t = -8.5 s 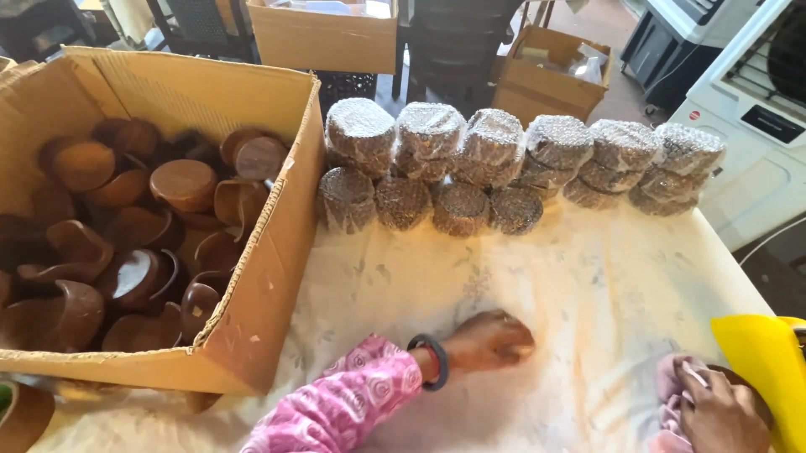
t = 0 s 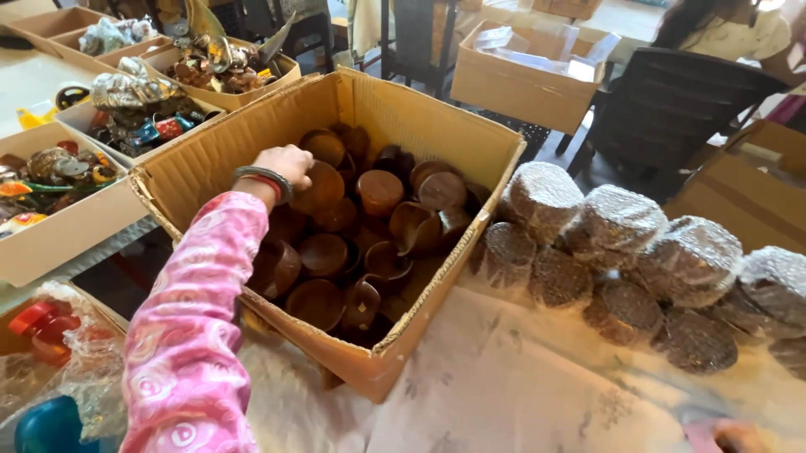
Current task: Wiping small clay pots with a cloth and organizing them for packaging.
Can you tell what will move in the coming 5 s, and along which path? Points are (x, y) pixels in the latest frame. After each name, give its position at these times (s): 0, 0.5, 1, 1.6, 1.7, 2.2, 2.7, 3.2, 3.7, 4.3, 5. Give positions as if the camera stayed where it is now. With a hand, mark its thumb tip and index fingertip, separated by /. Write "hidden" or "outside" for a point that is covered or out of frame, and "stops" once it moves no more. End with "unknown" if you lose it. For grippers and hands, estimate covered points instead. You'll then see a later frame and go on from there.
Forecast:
pink cloth: hidden outside outside outside outside (689, 449) outside outside outside outside outside
small brown pot: (317, 186) (351, 200) outside outside outside (642, 439) outside outside outside outside outside
left hand: (304, 180)/(307, 166) (299, 180)/(334, 147) (619, 449)/(662, 447) (637, 415)/(640, 406) (633, 414)/(640, 405) (633, 416)/(653, 404) (649, 433)/(688, 438) (662, 448)/(686, 430) outside/(671, 418) (649, 422)/(678, 433) (653, 434)/(685, 441)

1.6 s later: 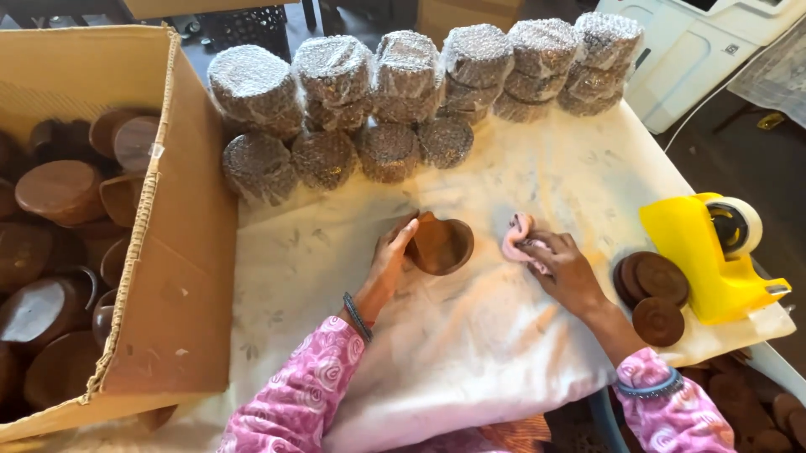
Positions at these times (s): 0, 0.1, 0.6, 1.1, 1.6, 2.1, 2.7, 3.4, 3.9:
pink cloth: (520, 242) (515, 231) (446, 224) (435, 265) (447, 255) (456, 254) (435, 254) (435, 270) (441, 254)
small brown pot: (440, 244) (442, 244) (423, 239) (428, 242) (431, 252) (434, 248) (422, 247) (434, 246) (431, 254)
left hand: (414, 224)/(421, 215) (412, 225)/(421, 214) (407, 228)/(422, 208) (408, 234)/(442, 217) (422, 238)/(442, 212) (435, 246)/(429, 211) (408, 226)/(435, 219) (419, 232)/(447, 220) (416, 234)/(448, 224)
right hand: (527, 269)/(518, 242) (519, 251)/(515, 227) (425, 273)/(425, 236) (435, 269)/(428, 237) (440, 265)/(435, 237) (449, 254)/(444, 239) (426, 277)/(433, 237) (437, 264)/(441, 255) (440, 258)/(437, 255)

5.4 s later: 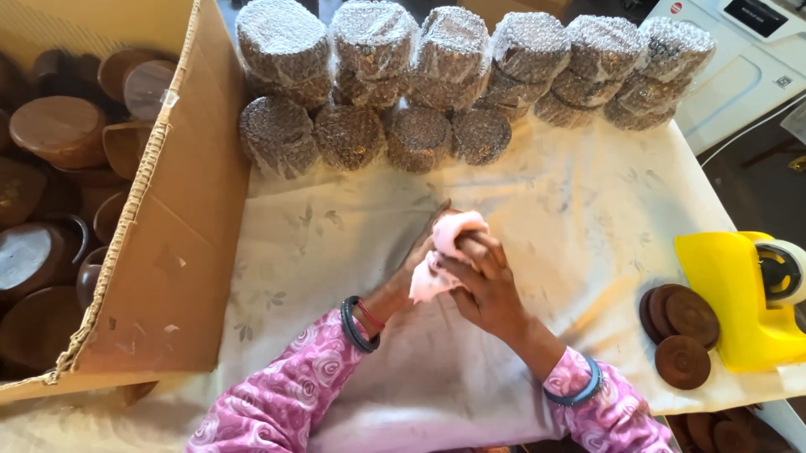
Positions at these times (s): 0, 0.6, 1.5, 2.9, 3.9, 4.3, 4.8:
pink cloth: (445, 254) (460, 227) (482, 235) (462, 249) (480, 245) (493, 242) (465, 263)
small brown pot: (443, 245) (442, 248) (430, 230) (455, 233) (444, 240) (455, 232) (452, 232)
left hand: (443, 232)/(461, 212) (439, 227)/(465, 215) (393, 207)/(422, 200) (460, 260)/(468, 236) (466, 277)/(469, 241) (450, 274)/(458, 257) (454, 288)/(461, 267)
right hand: (455, 280)/(440, 258) (460, 267)/(453, 238) (488, 235)/(475, 228) (462, 256)/(459, 227) (485, 246)/(473, 233) (487, 245)/(498, 211) (452, 268)/(468, 226)

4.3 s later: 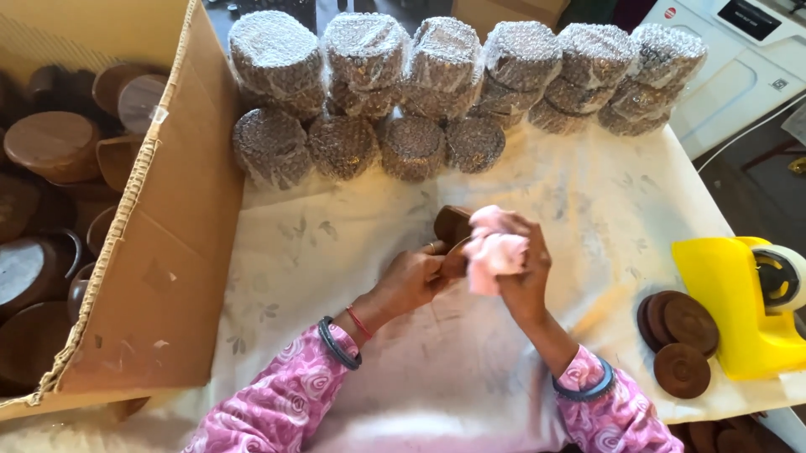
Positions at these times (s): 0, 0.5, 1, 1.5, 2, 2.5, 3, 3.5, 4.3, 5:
pink cloth: (494, 249) (466, 270) (514, 245) (492, 249) (457, 267) (505, 248) (451, 277) (479, 261) (495, 257) (461, 254)
small brown pot: (456, 239) (453, 239) (467, 246) (457, 244) (448, 240) (460, 258) (458, 245) (450, 228) (471, 254) (428, 223)
left hand: (452, 281)/(459, 265) (456, 295)/(463, 275) (457, 286)/(456, 271) (449, 281)/(459, 273) (456, 284)/(468, 273) (468, 292)/(473, 257) (467, 298)/(467, 267) (443, 243)/(456, 217) (468, 291)/(466, 271) (414, 205)/(426, 209)
right hand: (488, 253)/(499, 218) (453, 275)/(468, 234) (508, 239)/(521, 220) (499, 250)/(490, 226) (452, 271)/(454, 234) (511, 242)/(511, 220) (455, 280)/(448, 248) (483, 242)/(494, 209) (507, 233)/(498, 219) (448, 277)/(462, 217)

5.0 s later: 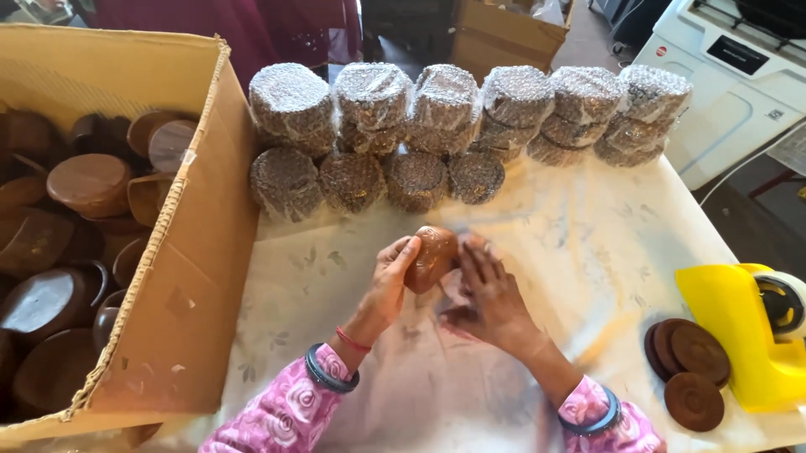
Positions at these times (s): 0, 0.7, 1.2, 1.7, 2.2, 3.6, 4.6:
pink cloth: (463, 287) (469, 267) (488, 307) (484, 318) (444, 327) (451, 311) (477, 271)
small brown pot: (431, 258) (454, 269) (433, 298) (447, 280) (440, 284) (450, 276) (455, 315)
left hand: (416, 242)/(429, 245) (453, 300)/(467, 277) (411, 258)/(433, 261) (456, 303)/(440, 244) (428, 272)/(448, 247) (443, 276)/(446, 236) (457, 291)/(476, 266)
right hand: (452, 310)/(463, 251) (473, 271)/(467, 252) (471, 295)/(466, 284) (472, 301)/(470, 279) (448, 311)/(445, 285) (450, 312)/(444, 297) (472, 282)/(475, 262)

